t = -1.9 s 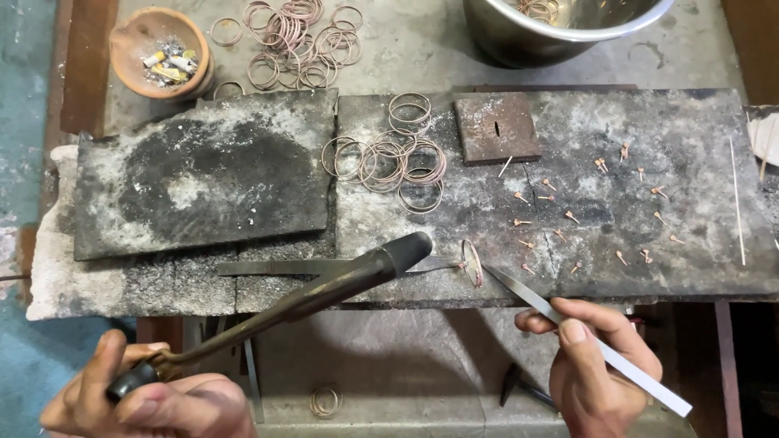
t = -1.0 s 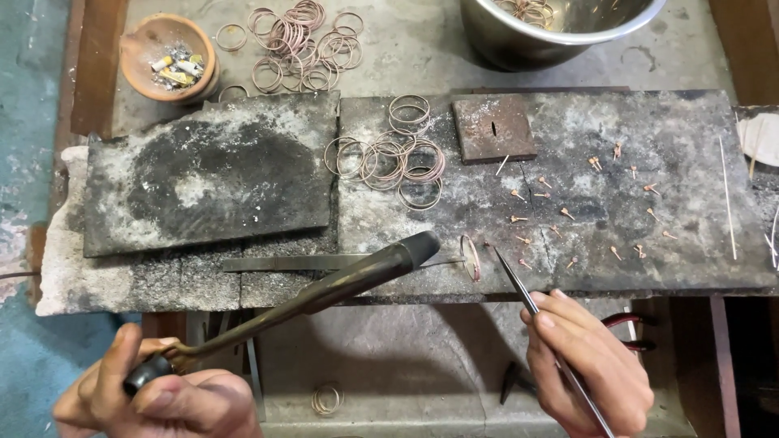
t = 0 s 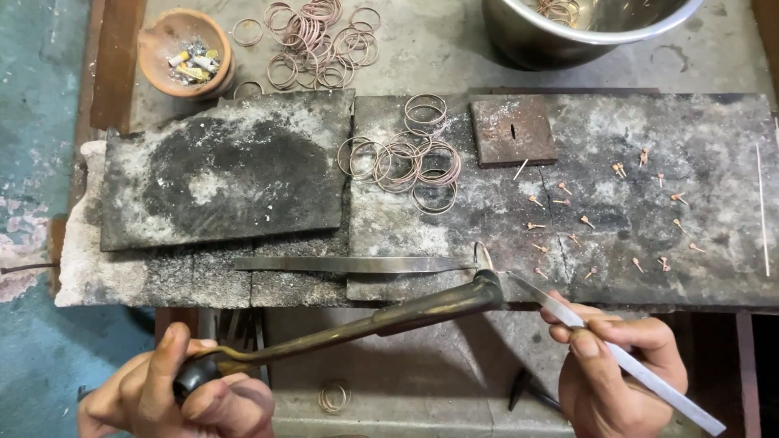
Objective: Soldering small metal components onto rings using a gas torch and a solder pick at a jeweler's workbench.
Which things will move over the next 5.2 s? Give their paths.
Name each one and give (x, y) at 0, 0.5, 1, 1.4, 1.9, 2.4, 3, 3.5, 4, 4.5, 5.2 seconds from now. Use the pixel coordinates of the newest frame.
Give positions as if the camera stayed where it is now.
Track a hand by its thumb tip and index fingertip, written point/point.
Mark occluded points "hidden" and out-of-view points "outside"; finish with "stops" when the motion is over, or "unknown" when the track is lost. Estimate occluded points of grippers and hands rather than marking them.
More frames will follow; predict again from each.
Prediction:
brass gas torch: (346, 331) (343, 334) (342, 339) (342, 340) (343, 342) (344, 345) (345, 348) (345, 351) (345, 356) (347, 355) (351, 359)
silver soldering tweezers: (613, 350) (621, 341) (625, 339) (624, 339) (624, 339) (624, 339) (625, 340) (624, 340) (622, 342) (622, 343) (622, 356)
left hand: (196, 386)/(181, 336) (202, 388)/(191, 354) (207, 392)/(201, 366) (200, 404)/(205, 365) (211, 394)/(206, 376) (208, 391)/(169, 341) (223, 389)/(207, 380) (218, 381)/(186, 362) (227, 384)/(209, 386) (229, 381)/(209, 384) (233, 391)/(212, 387)

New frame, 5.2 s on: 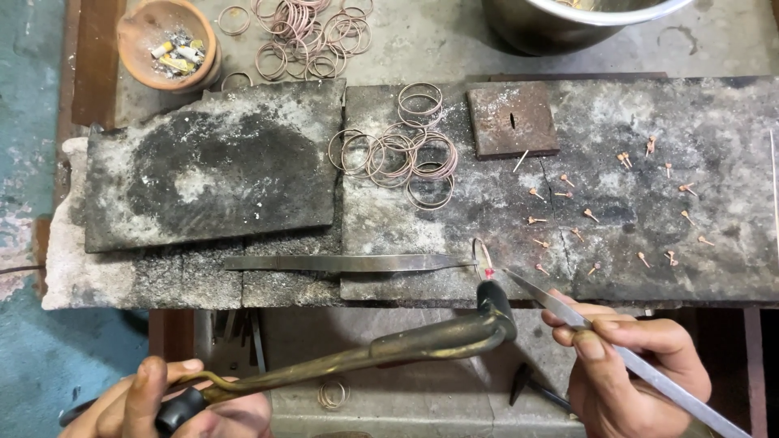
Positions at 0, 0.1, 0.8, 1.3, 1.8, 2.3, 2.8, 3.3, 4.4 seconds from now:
brass gas torch: (343, 360) (343, 359) (342, 359) (341, 359) (340, 358) (338, 360) (319, 345) (318, 330) (289, 288)
silver soldering tweezers: (626, 355) (626, 354) (626, 354) (627, 354) (627, 353) (626, 354) (626, 354) (639, 350) (610, 325)
left hand: (221, 395)/(197, 393) (219, 391)/(196, 393) (218, 388)/(200, 396) (214, 396)/(201, 396) (214, 386)/(199, 396) (228, 413)/(159, 372) (166, 390)/(143, 363) (211, 397)/(186, 389) (140, 393)/(131, 322)
right hand: (584, 336)/(610, 336) (583, 336)/(609, 336) (584, 339)/(610, 337) (584, 338)/(610, 336) (583, 338)/(610, 336) (581, 338)/(607, 336) (583, 337)/(605, 335) (608, 341)/(629, 320) (572, 300)/(565, 283)

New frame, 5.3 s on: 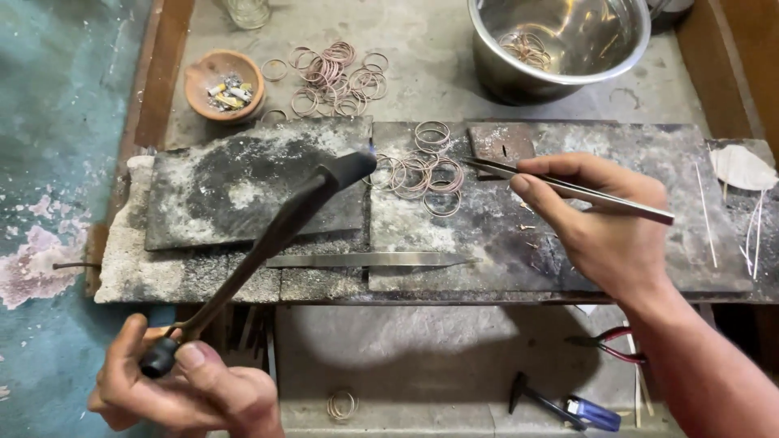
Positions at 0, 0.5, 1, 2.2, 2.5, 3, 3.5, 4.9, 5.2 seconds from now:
brass gas torch: (262, 253) (232, 245) (260, 237) (484, 172) (485, 179) (436, 158) (320, 228) (363, 293) (360, 297)
silver soldering tweezers: (566, 189) (541, 126) (605, 167) (614, 318) (614, 317) (656, 281) (629, 212) (599, 312) (592, 311)
left hand: (185, 350)/(133, 324) (162, 353)/(129, 330) (195, 316)/(158, 301) (403, 267)/(395, 246) (405, 270)/(393, 252) (367, 266)/(326, 241) (246, 299)/(215, 270) (254, 341)/(220, 288) (249, 344)/(215, 287)
right hand: (514, 183)/(518, 164) (490, 123)/(497, 116) (537, 167)/(540, 157) (570, 298)/(575, 306) (570, 296)/(575, 305) (628, 266)/(636, 252) (592, 200)/(594, 195) (581, 317)/(590, 301) (576, 316)/(586, 299)

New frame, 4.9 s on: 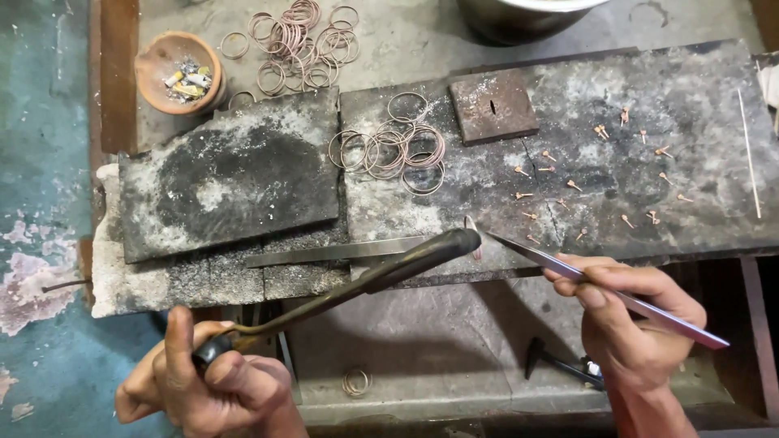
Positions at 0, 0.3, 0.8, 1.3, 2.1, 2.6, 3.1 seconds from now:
left hand: (212, 367)/(177, 312) (207, 371)/(171, 311) (206, 372)/(164, 316) (201, 375)/(162, 317) (201, 373)/(166, 315) (204, 370)/(169, 313) (196, 372)/(160, 317)

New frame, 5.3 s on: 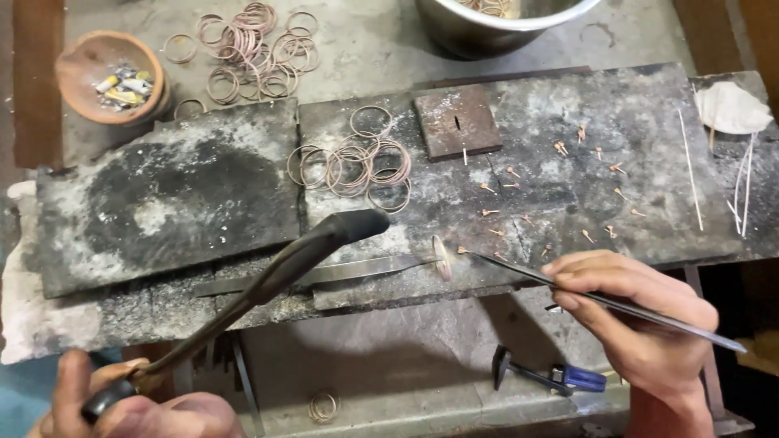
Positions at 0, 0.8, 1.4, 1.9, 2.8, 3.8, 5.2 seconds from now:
silver soldering tweezers: (609, 301) (612, 300) (595, 323) (618, 292) (574, 309) (552, 310) (558, 289)
small copper stud component: (465, 251) (468, 246) (470, 244) (471, 241) (439, 253) stops
left hand: (125, 405)/(62, 360) (113, 407)/(75, 344) (104, 412)/(72, 349) (112, 408)/(83, 352) (101, 408)/(71, 348) (101, 416)/(79, 341) (104, 411)/(87, 342)
right hand: (556, 298)/(561, 285) (558, 292)/(570, 280) (550, 316)/(561, 304) (563, 286)/(571, 273) (556, 294)/(559, 286) (534, 292)/(534, 284) (531, 272)/(524, 273)

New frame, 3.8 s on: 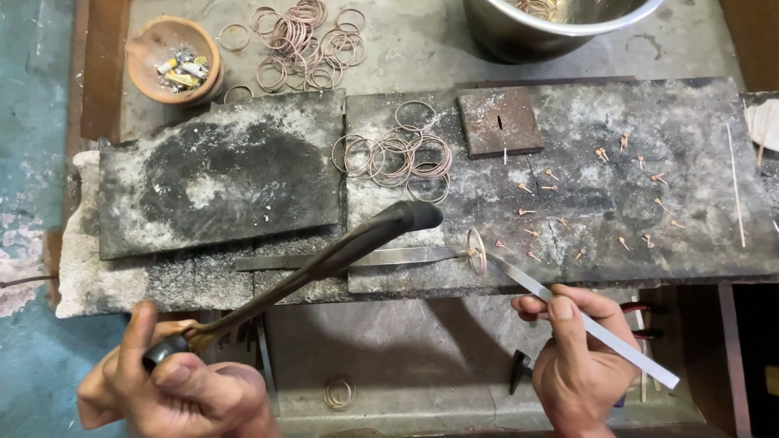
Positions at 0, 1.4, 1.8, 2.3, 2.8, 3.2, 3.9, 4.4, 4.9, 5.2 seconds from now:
brass gas torch: (287, 286) (293, 286) (288, 287) (290, 286) (291, 286) (295, 291) (334, 308) (339, 309) stops
silver soldering tweezers: (582, 319) (589, 299) (598, 308) (592, 305) (595, 307) (570, 349) (618, 306) (615, 302) stops
left hand: (159, 373)/(138, 304) (163, 368)/(146, 305) (162, 366)/(142, 305) (161, 367)/(142, 304) (162, 366)/(143, 302) (158, 372)/(144, 306) (171, 365)/(155, 305) (191, 355)/(177, 300) (193, 360)/(178, 302) (194, 363)/(176, 301)
right hand: (564, 300)/(564, 292) (562, 279)/(555, 280) (578, 290)/(569, 282) (569, 290)/(563, 281) (569, 290)/(566, 281) (543, 326)/(556, 328) (588, 302)/(593, 286) (591, 301)/(592, 285) (584, 302)/(587, 286) (584, 302)/(586, 285)

